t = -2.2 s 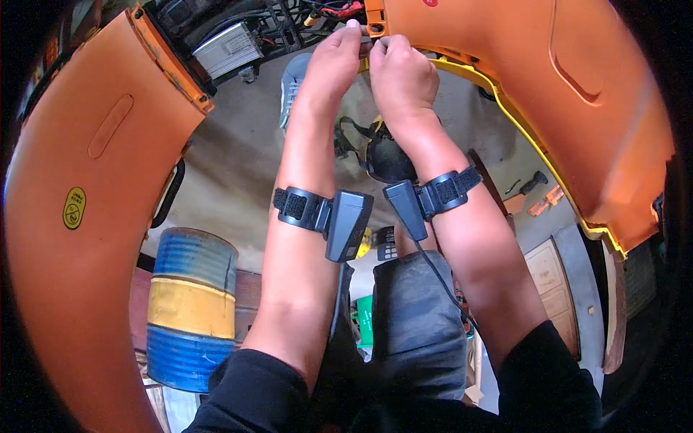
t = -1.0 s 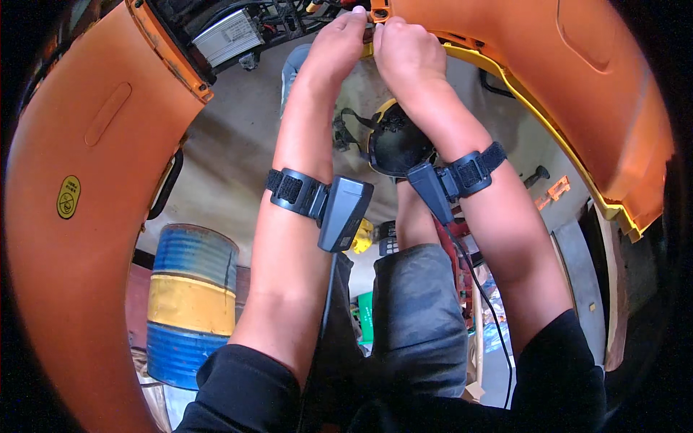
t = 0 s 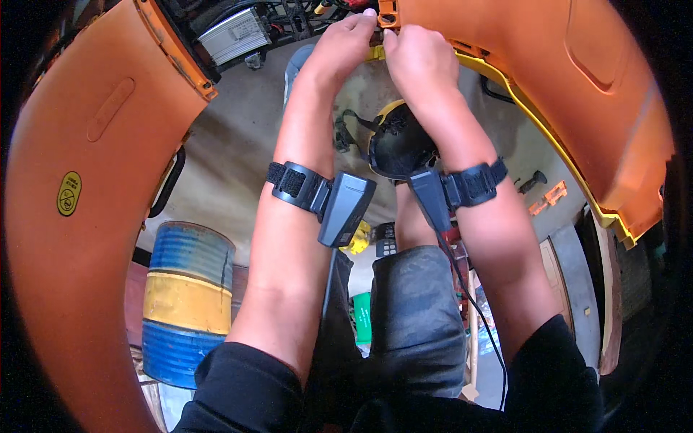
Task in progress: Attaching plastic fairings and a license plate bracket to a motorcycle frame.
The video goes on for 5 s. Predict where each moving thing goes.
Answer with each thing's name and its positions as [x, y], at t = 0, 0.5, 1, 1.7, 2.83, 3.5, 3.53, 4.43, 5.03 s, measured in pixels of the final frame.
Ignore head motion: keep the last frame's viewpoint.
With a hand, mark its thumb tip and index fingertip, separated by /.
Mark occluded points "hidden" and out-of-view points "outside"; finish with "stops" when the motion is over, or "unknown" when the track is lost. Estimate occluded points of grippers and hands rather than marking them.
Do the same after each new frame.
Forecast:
left hand: [369, 12]/[378, 22] [392, 32]/[379, 28] [366, 10]/[354, 14] outside [346, 13]/[339, 5] [332, 7]/outside [331, 8]/outside [338, 10]/[324, 1] [350, 23]/[332, 12]
right hand: [392, 37]/[402, 45] [409, 135]/[404, 141] [420, 277]/[421, 271] [394, 285]/[393, 280] [388, 283]/[389, 278] stops

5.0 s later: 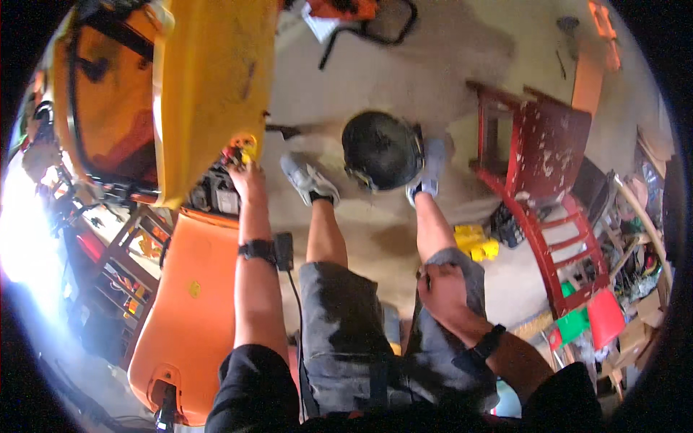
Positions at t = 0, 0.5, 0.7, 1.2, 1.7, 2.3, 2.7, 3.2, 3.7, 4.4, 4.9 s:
red wooden chair: [538, 173] [538, 173] [538, 173] [538, 173] [537, 168] [534, 144] [539, 141] [539, 146] [527, 129] [525, 145] [527, 162]
left hand: [247, 154]/[243, 154] [200, 95]/[125, 69] [216, 81]/[174, 84] [229, 83]/[193, 99] [156, 379]/[130, 358] outside outside outside outside outside outside
right hand: [423, 278]/[427, 272] [428, 265]/[431, 260] [431, 263]/[433, 256] [445, 254]/[448, 250] [552, 269]/[552, 247] [550, 237]/[544, 235] [561, 252]/[554, 245] [571, 268]/[570, 262] [561, 257]/[560, 252] [568, 246]/[562, 235] [573, 256]/[580, 247]

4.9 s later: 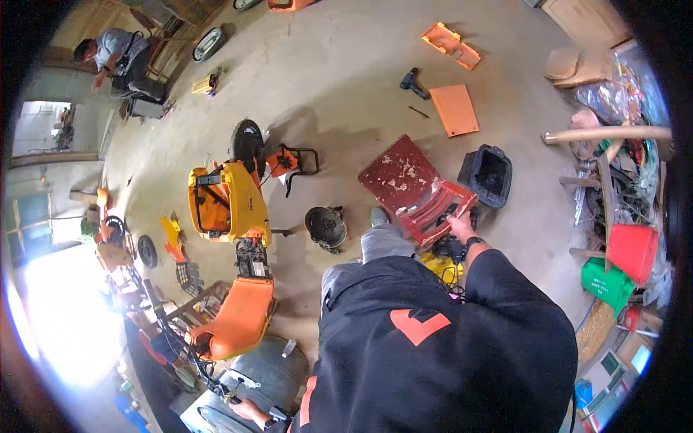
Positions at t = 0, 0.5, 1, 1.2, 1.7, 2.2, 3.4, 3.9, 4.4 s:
red wooden chair: [415, 191] [413, 189] [415, 185] [412, 188] [416, 186] [417, 186] [350, 189] [382, 191] [390, 188]
right hand: [449, 218]/[457, 209] [457, 202]/[460, 198] [466, 204]/[472, 203] [462, 199]/[455, 204] [469, 202]/[472, 201] [463, 203]/[468, 199] [383, 161]/[383, 161] [424, 172]/[421, 173] [437, 171]/[438, 176]

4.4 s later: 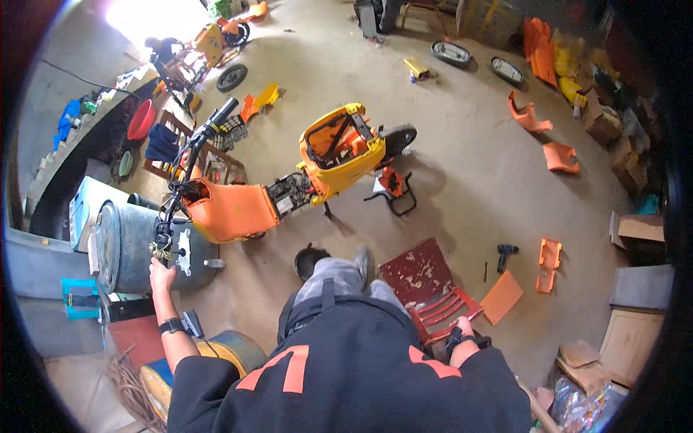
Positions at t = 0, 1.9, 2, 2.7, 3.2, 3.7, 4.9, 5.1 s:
red wooden chair: [427, 290] [411, 179] [411, 179] [411, 179] hidden hidden hidden hidden
left hand: [171, 267]/[155, 260] [359, 161]/[353, 164] [360, 161]/[352, 163] [359, 155]/[354, 156] [358, 149]/[356, 155] [363, 145]/[363, 151] [386, 193]/[383, 193] [388, 194]/[387, 192]
right hand: [458, 317]/[454, 321] [420, 161]/[417, 162] [417, 162]/[413, 162] [406, 183]/[403, 181] [396, 177]/[394, 176] [404, 178]/[403, 176] [422, 148]/[422, 149] [423, 150]/[422, 150]

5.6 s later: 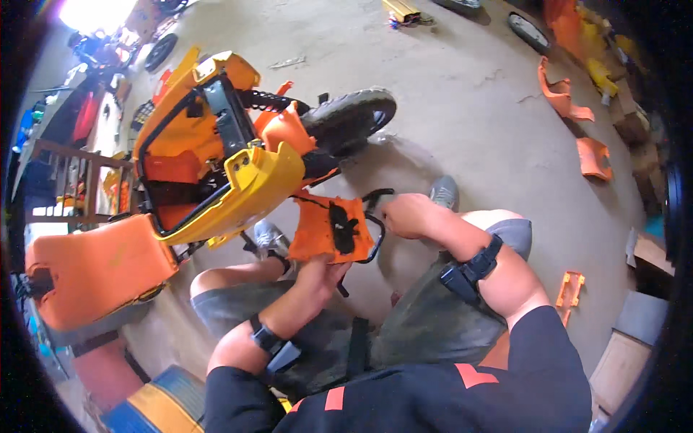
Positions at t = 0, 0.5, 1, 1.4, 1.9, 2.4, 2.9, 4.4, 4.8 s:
black tubular rear rack: [375, 225] [407, 247] [426, 227] [410, 185] [452, 146] [405, 78] [420, 13] [284, 13] [257, 28]
orange tail panel with license plate: [332, 228] [338, 221] [352, 216] [345, 209] [339, 218] [332, 189] [335, 179] [371, 120] [367, 132]
left hand: [333, 251]/[333, 237] [351, 234]/[356, 226] [362, 238]/[366, 227] [346, 227]/[346, 211] [339, 231]/[342, 216] [331, 209]/[349, 201] [329, 222]/[340, 243] [380, 159]/[376, 143] [371, 165]/[363, 145]
right hand: [392, 217]/[391, 215] [413, 231]/[415, 232] [412, 242]/[418, 239] [407, 220]/[416, 216] [460, 143]/[460, 161] [401, 151]/[422, 181] [422, 8]/[448, 81] [285, 29]/[301, 48] [253, 45]/[264, 58]

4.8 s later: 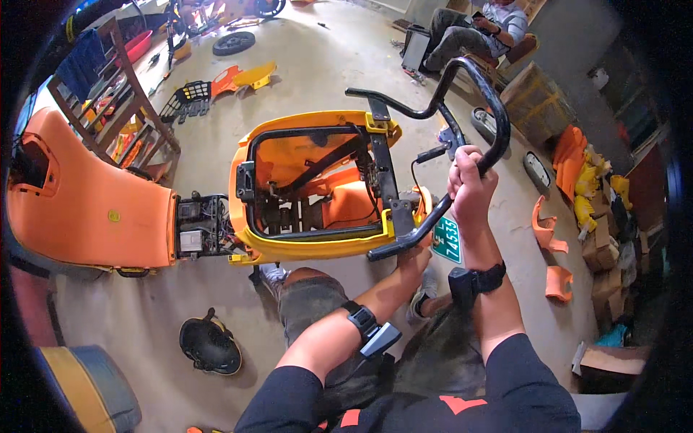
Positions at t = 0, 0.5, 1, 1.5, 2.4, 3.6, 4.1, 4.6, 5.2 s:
black tubular rear rack: [453, 135] [452, 153] [450, 154] [449, 161] stops
orange tail panel with license plate: [431, 225] [427, 232] [424, 238] [429, 224] [440, 206] [404, 189] [416, 184] [415, 193] [408, 201]
left hand: [428, 251]/[427, 234] [429, 268]/[423, 257] [425, 259]/[422, 252] [427, 249]/[420, 239] [440, 238]/[432, 226] [415, 234]/[413, 230] [419, 264]/[414, 253] [414, 255]/[403, 238] [423, 237]/[412, 225]
right hand: [461, 152]/[458, 163] [451, 173]/[453, 190] [447, 176]/[449, 192] [491, 193]/[476, 181] [476, 216]/[476, 210] [404, 230]/[418, 196] [421, 206]/[428, 188] [435, 218]/[441, 199] [431, 227]/[436, 202]

